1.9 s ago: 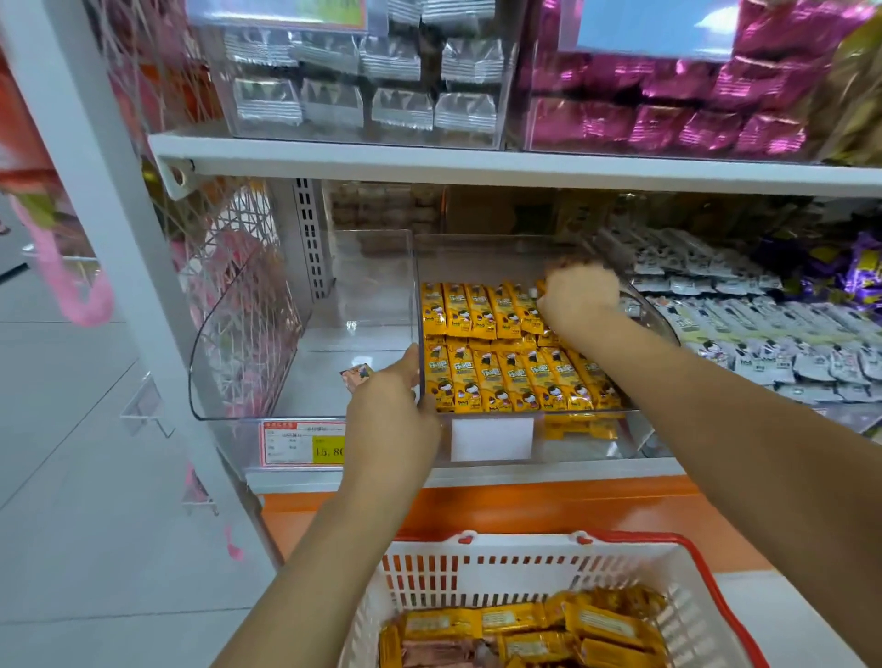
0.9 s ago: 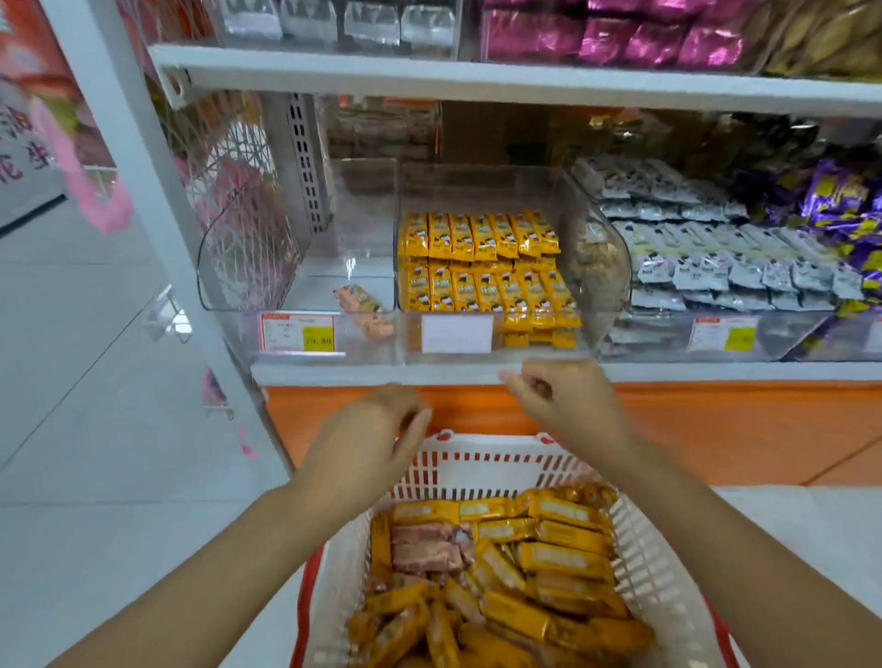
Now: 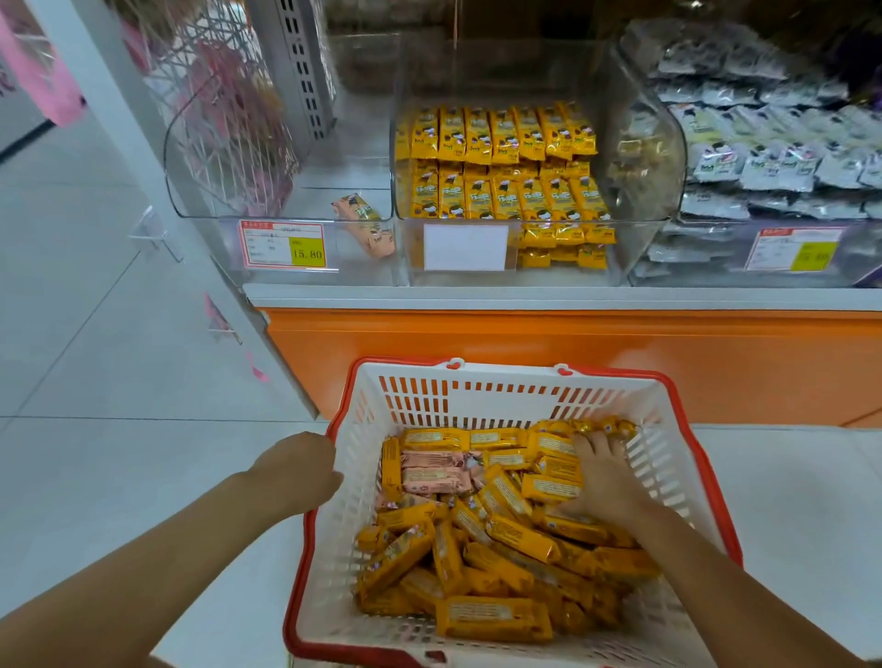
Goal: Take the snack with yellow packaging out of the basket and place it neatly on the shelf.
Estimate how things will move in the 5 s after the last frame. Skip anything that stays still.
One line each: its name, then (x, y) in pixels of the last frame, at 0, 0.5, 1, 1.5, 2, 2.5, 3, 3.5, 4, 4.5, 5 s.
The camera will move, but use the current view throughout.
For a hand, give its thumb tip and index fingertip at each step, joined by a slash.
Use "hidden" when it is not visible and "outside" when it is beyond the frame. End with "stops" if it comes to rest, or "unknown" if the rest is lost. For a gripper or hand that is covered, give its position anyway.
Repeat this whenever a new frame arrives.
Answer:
pair of yellow snack packs: (557, 459) (531, 471) (533, 482) (522, 460) (471, 360) (476, 349) (497, 356) (465, 362) (458, 296) (503, 138) (427, 180)
left hand: (340, 460)/(322, 473) (354, 451)/(334, 446) (357, 462)/(342, 458) (363, 451)/(353, 448) (464, 372)/(484, 373) (463, 355)/(451, 358) (470, 351)/(479, 360) (474, 339)/(469, 333) (492, 278)/(488, 275) (382, 187)/(386, 158) (375, 195)/(395, 156)
right hand: (550, 503)/(572, 426) (530, 503)/(541, 443) (536, 513)/(550, 463) (529, 469)/(547, 456) (497, 393)/(484, 369) (533, 351)/(509, 346) (530, 360)/(490, 359) (516, 377)/(480, 362) (422, 364)/(480, 251) (492, 157)/(506, 103) (418, 183)/(431, 151)

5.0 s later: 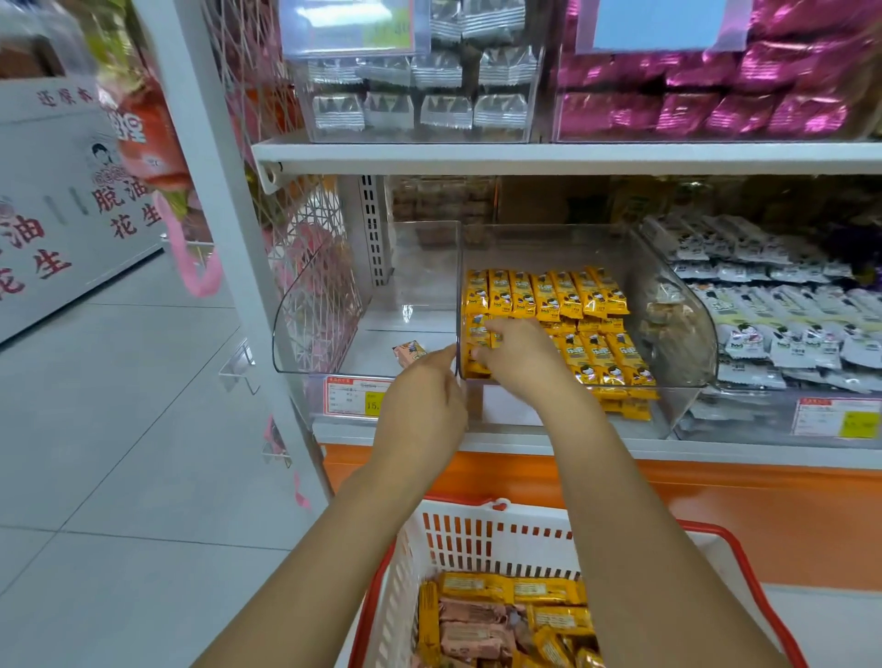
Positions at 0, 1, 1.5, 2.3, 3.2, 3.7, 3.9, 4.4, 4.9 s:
pair of yellow snack packs: hidden outside outside (513, 528) (585, 504) (583, 510) (580, 486) (586, 331) (540, 347)
left hand: (446, 364)/(461, 330) (372, 649)/(359, 649) (377, 641)/(355, 653) (507, 518)/(526, 513) (574, 501)/(578, 486) (588, 506)/(593, 494) (592, 485)/(592, 475) (496, 369)/(488, 324) (524, 375)/(525, 378)
right hand: (475, 344)/(485, 315) outside/(441, 647) outside (510, 581)/(523, 521) (638, 517)/(620, 499) (621, 520)/(591, 493) (582, 526)/(599, 448) (573, 350)/(594, 297) (530, 344)/(532, 319)

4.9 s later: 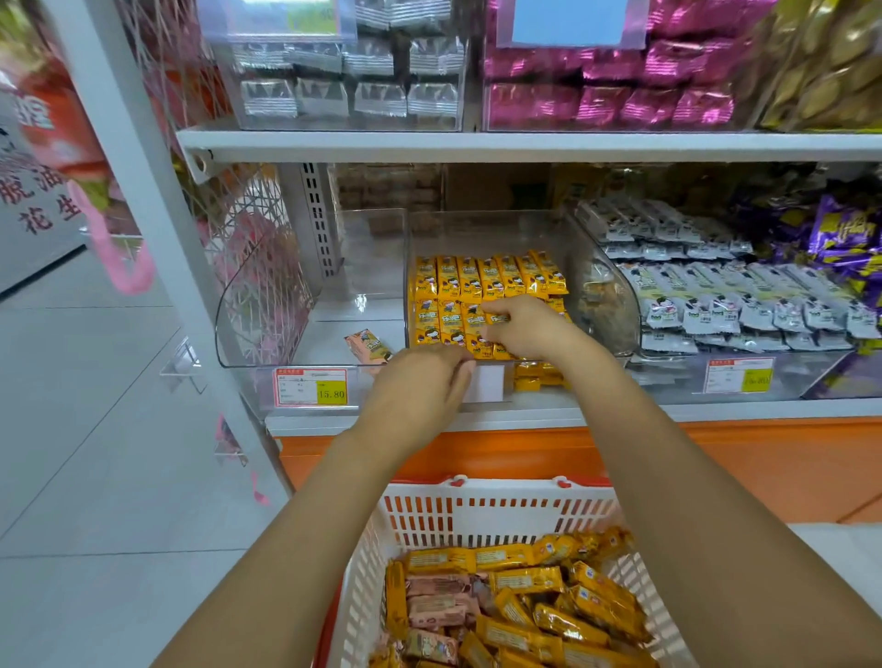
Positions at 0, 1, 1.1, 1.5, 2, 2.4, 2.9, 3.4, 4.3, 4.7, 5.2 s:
pair of yellow snack packs: (558, 645) (558, 645) outside outside (493, 628) (519, 579) (530, 539) (522, 527) (568, 303) (529, 323) (536, 323)
left hand: (470, 354)/(472, 358) (371, 616)/(358, 587) (353, 632)/(356, 582) (343, 592)/(321, 586) (424, 567)/(397, 517) (469, 493)/(473, 462) (479, 484)/(468, 498) (512, 494)/(506, 491) (472, 386)/(470, 340) (469, 372)/(475, 336) (474, 372)/(482, 360)
right hand: (476, 325)/(479, 302) outside/(510, 605) outside/(520, 608) outside/(528, 624) (476, 583)/(475, 569) (530, 548)/(477, 531) (550, 521)/(537, 508) (534, 517)/(515, 464) (561, 315)/(592, 263) (518, 317)/(529, 297) (540, 315)/(539, 325)

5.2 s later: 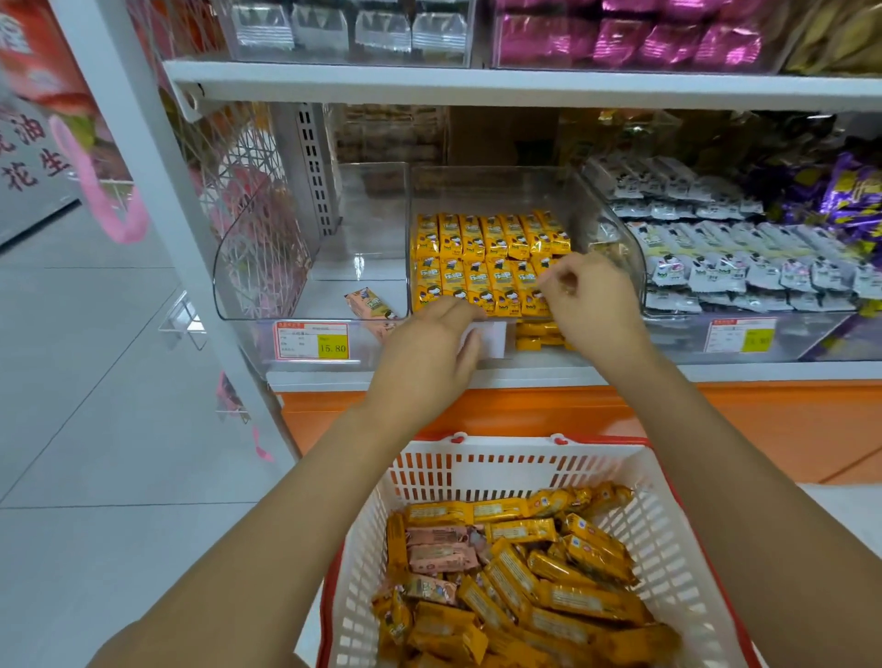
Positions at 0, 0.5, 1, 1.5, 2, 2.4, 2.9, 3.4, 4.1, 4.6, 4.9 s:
yellow snack pack: hidden hidden (548, 572) (533, 557) (504, 442) (541, 424) (558, 398) (551, 334) (557, 247) (577, 278) (574, 280)
yellow snack pack: hidden hidden (550, 600) (532, 582) (494, 482) (502, 450) (532, 402) (518, 348) (523, 253) (553, 268) (549, 264)
left hand: (476, 326)/(485, 315) (392, 526)/(379, 536) (372, 528)/(348, 546) (405, 529)/(376, 540) (490, 482)/(489, 497) (492, 433)/(510, 428) (535, 407)/(552, 405) (511, 333)/(528, 315) (463, 270)/(462, 254) (433, 292)/(418, 250) (433, 296)/(416, 252)
right hand: (545, 270)/(543, 282) (557, 617)/(551, 557) (554, 631)/(565, 596) (526, 594)/(544, 550) (478, 499)/(512, 458) (554, 442)/(552, 420) (539, 437)/(564, 368) (570, 340)/(551, 297) (523, 286)/(543, 215) (546, 256)/(575, 272) (562, 250)/(575, 266)

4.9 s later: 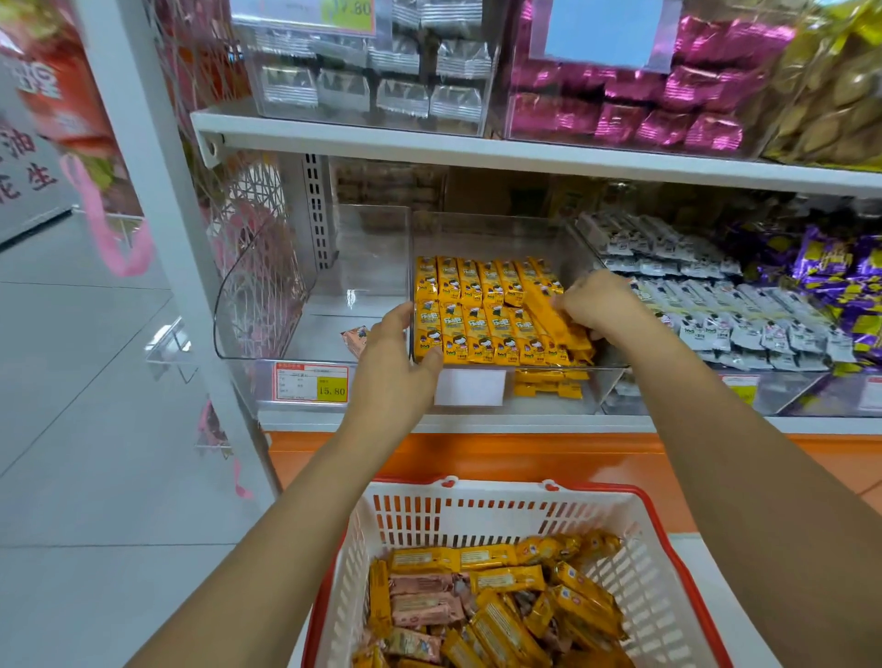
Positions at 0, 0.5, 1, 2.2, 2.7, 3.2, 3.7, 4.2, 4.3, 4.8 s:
yellow snack pack: (547, 315) (545, 320) (538, 306) (426, 262) stops
pair of yellow snack packs: hidden hidden hidden outside outside outside outside outside outside (485, 510)
left hand: (436, 344)/(421, 300) (439, 344)/(422, 301) (431, 337)/(417, 295) (421, 445)/(398, 480) (334, 647)/(308, 646) (338, 634)/(306, 649) (344, 642)/(315, 645) (348, 623)/(319, 637) (380, 611)/(343, 636) (463, 504)/(478, 504)
right hand: (558, 302)/(571, 318) (541, 299)/(564, 322) (528, 301)/(553, 312) (443, 341)/(466, 367) outside/(426, 647) outside outside outside outside/(451, 649) (479, 553)/(476, 502)

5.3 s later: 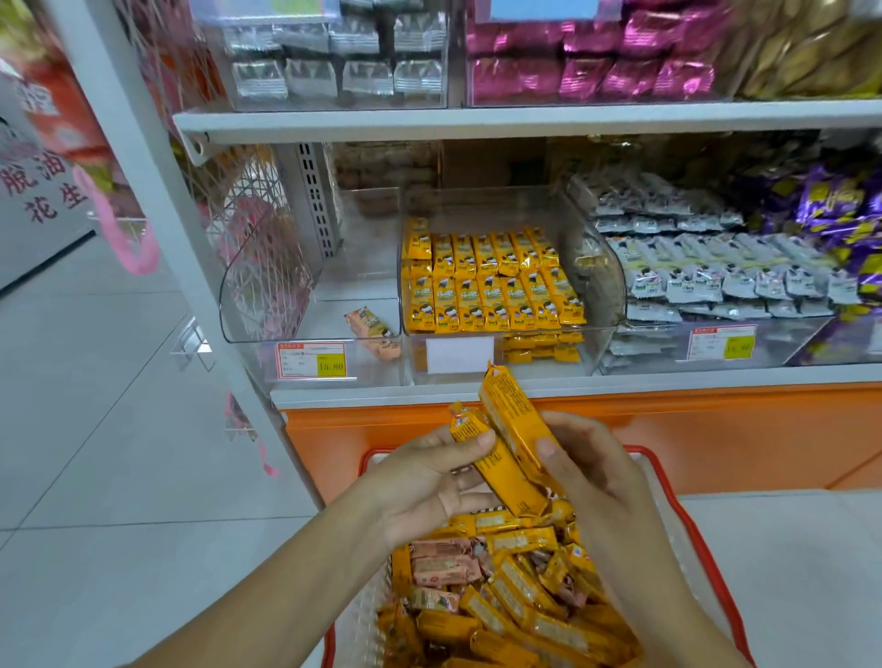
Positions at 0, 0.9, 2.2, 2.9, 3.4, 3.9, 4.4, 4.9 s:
pair of yellow snack packs: (510, 443) (518, 443) (448, 238) stops
pair of yellow snack packs: hidden hidden hidden outside (477, 667) (458, 499) (507, 446) (531, 418)
left hand: (496, 445)/(506, 437) (500, 433)/(519, 431) (406, 324)/(405, 273) (364, 582)/(345, 573) (367, 575)/(347, 579) (450, 494)/(449, 512) (491, 447)/(506, 440) (500, 430)/(525, 424)
right hand: (540, 446)/(530, 421) (547, 449)/(540, 428) (453, 229)/(462, 224) (459, 551)/(486, 555) outside/(488, 640) (438, 533)/(465, 473) (530, 458)/(532, 413) (510, 454)/(529, 398)

